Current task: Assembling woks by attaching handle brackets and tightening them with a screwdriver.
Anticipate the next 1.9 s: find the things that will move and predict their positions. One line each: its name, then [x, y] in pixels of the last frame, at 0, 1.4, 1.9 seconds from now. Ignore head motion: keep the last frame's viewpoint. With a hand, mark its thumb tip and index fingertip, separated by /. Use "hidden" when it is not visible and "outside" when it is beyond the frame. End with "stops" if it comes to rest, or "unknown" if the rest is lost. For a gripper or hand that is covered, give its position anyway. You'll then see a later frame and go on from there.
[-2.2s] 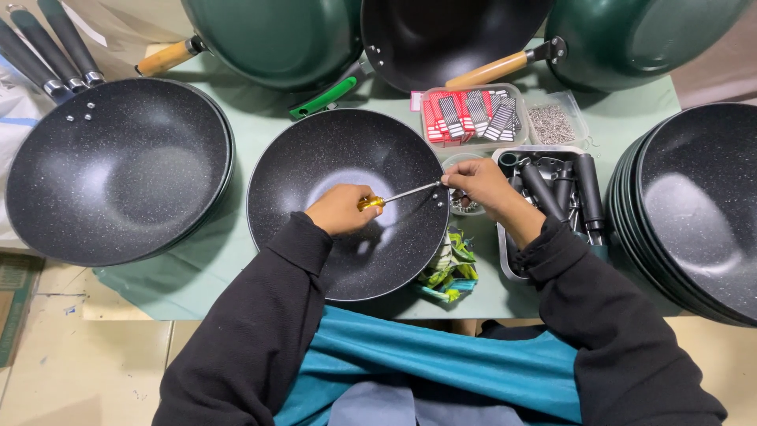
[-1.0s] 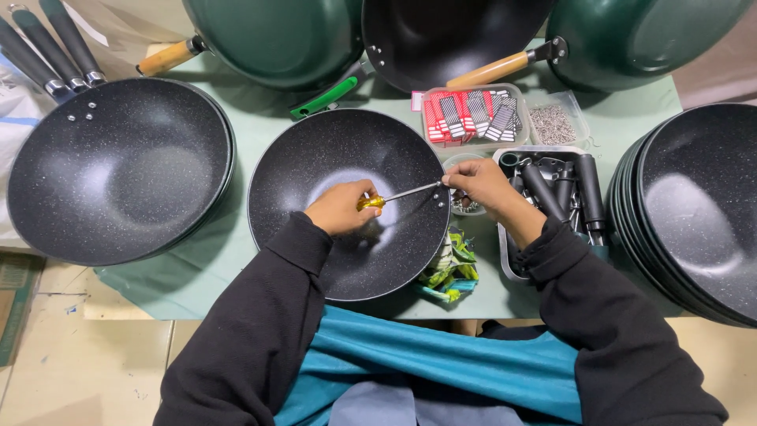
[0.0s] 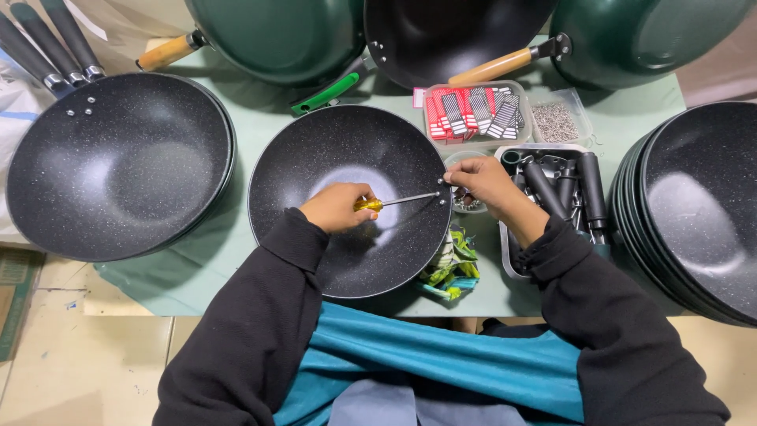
right hand: [450, 178]/[445, 176] [446, 186]/[450, 189] [457, 188]/[454, 189]

